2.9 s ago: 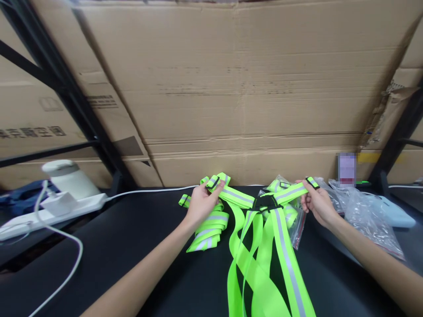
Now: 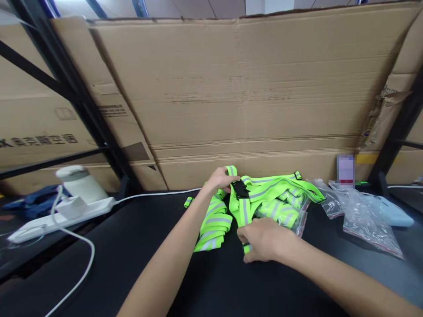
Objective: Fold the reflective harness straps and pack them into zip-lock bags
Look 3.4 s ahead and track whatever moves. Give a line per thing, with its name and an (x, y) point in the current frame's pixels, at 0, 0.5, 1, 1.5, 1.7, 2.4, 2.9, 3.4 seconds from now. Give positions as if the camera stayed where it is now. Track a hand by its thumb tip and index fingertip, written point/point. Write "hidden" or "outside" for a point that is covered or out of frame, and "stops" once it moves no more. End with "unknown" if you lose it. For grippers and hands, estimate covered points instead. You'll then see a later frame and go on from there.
neon green reflective harness: (254, 198) (258, 177) (249, 164) (231, 170) (242, 172) (252, 177) (255, 177) (255, 173)
left hand: (243, 180)/(236, 176) (226, 162)/(222, 157) (217, 152)/(209, 146) (213, 147)/(204, 145) (221, 152)/(214, 150) (222, 137)/(215, 150) (222, 147)/(215, 151) (209, 144)/(206, 150)
right hand: (248, 265)/(245, 244) (286, 178)/(284, 176) (284, 156)/(290, 151) (279, 161)/(284, 156) (290, 153)/(296, 151) (302, 144)/(309, 156) (303, 149)/(307, 156) unknown

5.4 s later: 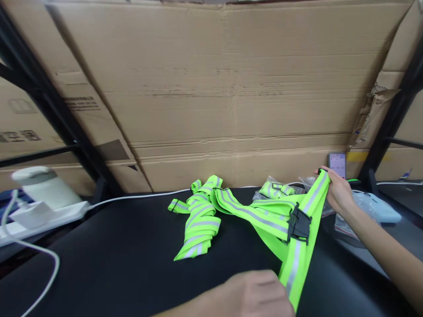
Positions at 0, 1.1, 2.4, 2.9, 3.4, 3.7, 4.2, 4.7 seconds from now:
neon green reflective harness: (288, 225) (285, 227) (275, 228) (273, 230) (274, 224) (275, 227) (262, 227) (260, 230)
left hand: outside/(287, 312) (296, 293)/(300, 273) (275, 285)/(288, 283) (276, 248)/(276, 259) (275, 239)/(275, 240) (282, 250)/(279, 242) (273, 240)/(260, 236) (270, 234)/(257, 229)
right hand: (324, 170)/(321, 168) (303, 182)/(307, 185) (303, 176)/(298, 179) (299, 179)/(298, 180) (301, 180)/(300, 179) (297, 184)/(296, 176) (279, 261)/(258, 266) (275, 272)/(260, 260)

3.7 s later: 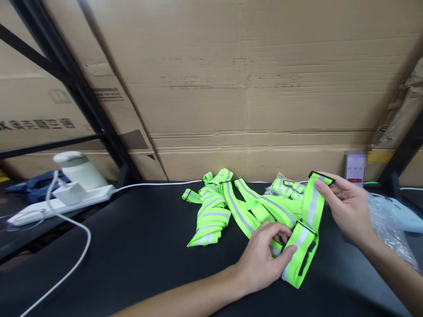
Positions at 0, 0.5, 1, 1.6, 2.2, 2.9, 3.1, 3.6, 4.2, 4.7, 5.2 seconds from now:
neon green reflective harness: (288, 225) (274, 223) (272, 226) (266, 229) (256, 182) (279, 186) (271, 183) (251, 196) (244, 212) (243, 213) (248, 223)
left hand: (293, 248)/(290, 240) (285, 237)/(270, 232) (283, 231)/(268, 224) (276, 222)/(274, 222) (282, 289)/(292, 250) (232, 135)/(268, 140) (242, 121)/(254, 129) (250, 161)/(252, 177) (240, 182)/(224, 188) (256, 266)/(244, 265) (244, 282)/(232, 272)
right hand: (314, 182)/(312, 174) (293, 259)/(272, 262) (286, 269)/(272, 256) (285, 238)/(268, 236) (269, 176)/(256, 171) (309, 183)/(281, 173) (299, 191)/(274, 187) (265, 222)/(251, 221) (264, 242)/(244, 238) (267, 266)/(254, 240) (270, 240)/(265, 232)

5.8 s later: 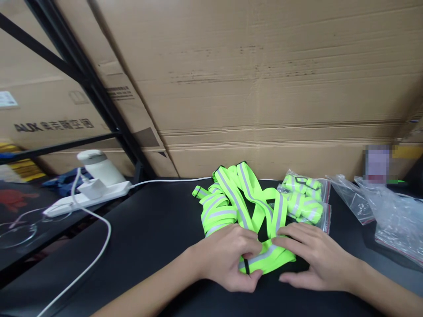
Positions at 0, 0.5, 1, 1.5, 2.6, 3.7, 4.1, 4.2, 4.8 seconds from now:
neon green reflective harness: (258, 220) (257, 218) (256, 218) (259, 227) (262, 236) (261, 242) (263, 247) (263, 246) (265, 243)
left hand: (252, 275)/(242, 262) (258, 252)/(253, 253) (261, 262)/(265, 242) (259, 260)/(260, 259) (262, 257)/(263, 254) (251, 268)/(249, 259) (256, 249)/(258, 252) (258, 247)/(258, 250) (256, 241)/(268, 235)
right hand: (281, 276)/(272, 244) (283, 256)/(273, 241) (287, 247)/(274, 232) (283, 262)/(273, 240) (280, 246)/(271, 234) (280, 257)/(272, 235) (281, 250)/(274, 229) (281, 249)/(275, 229) (282, 242)/(272, 232)

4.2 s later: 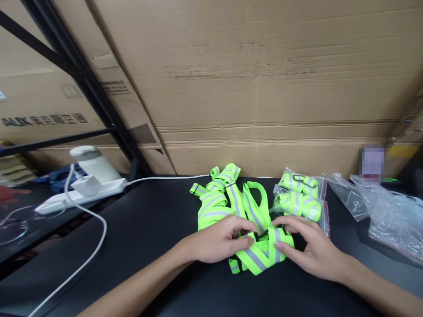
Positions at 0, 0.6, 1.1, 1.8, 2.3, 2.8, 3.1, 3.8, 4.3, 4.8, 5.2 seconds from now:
neon green reflective harness: (261, 242) (263, 239) (263, 239) (265, 237) (271, 249) (267, 252) (266, 253) (268, 249) (266, 245) (266, 245) (267, 242)
left hand: (255, 242)/(256, 246) (254, 237)/(266, 231) (258, 236)/(256, 238) (255, 252)/(246, 253) (255, 247)/(263, 239) (251, 245)/(252, 247) (248, 245)/(247, 242) (256, 241)/(267, 238) (254, 215)/(258, 220) (256, 218)/(256, 210) (266, 250)/(265, 218)
right hand: (278, 244)/(272, 225) (279, 237)/(269, 228) (277, 251)/(268, 231) (278, 243)/(272, 228) (277, 239)/(275, 235) (285, 241)/(277, 238) (279, 304)/(268, 240) (286, 260)/(276, 232) (282, 247)/(275, 231) (278, 238)/(273, 224) (276, 238)/(274, 213)

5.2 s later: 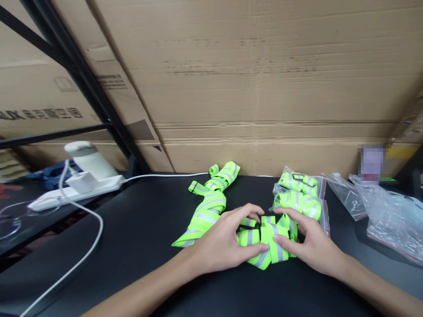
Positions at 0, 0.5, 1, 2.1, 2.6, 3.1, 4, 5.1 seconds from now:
neon green reflective harness: (266, 240) (267, 241) (269, 242) (269, 240) (275, 250) (277, 264) (278, 261) (278, 255)
clear zip-lock bag: (347, 196) (347, 196) (347, 196) (333, 171) (306, 203) (291, 196) (263, 197) (264, 198)
left hand: (266, 248)/(264, 216) (268, 252)/(265, 223) (274, 252)/(273, 227) (271, 240)/(263, 222) (274, 250)/(269, 229) (277, 268)/(273, 240) (277, 265)/(273, 238) (277, 257)/(267, 233)
right hand: (276, 237)/(273, 212) (277, 241)/(271, 217) (275, 246)/(269, 222) (325, 182)/(325, 170) (327, 188)/(304, 183) (301, 203)/(292, 199) (285, 221)/(287, 221) (339, 279)/(277, 220)

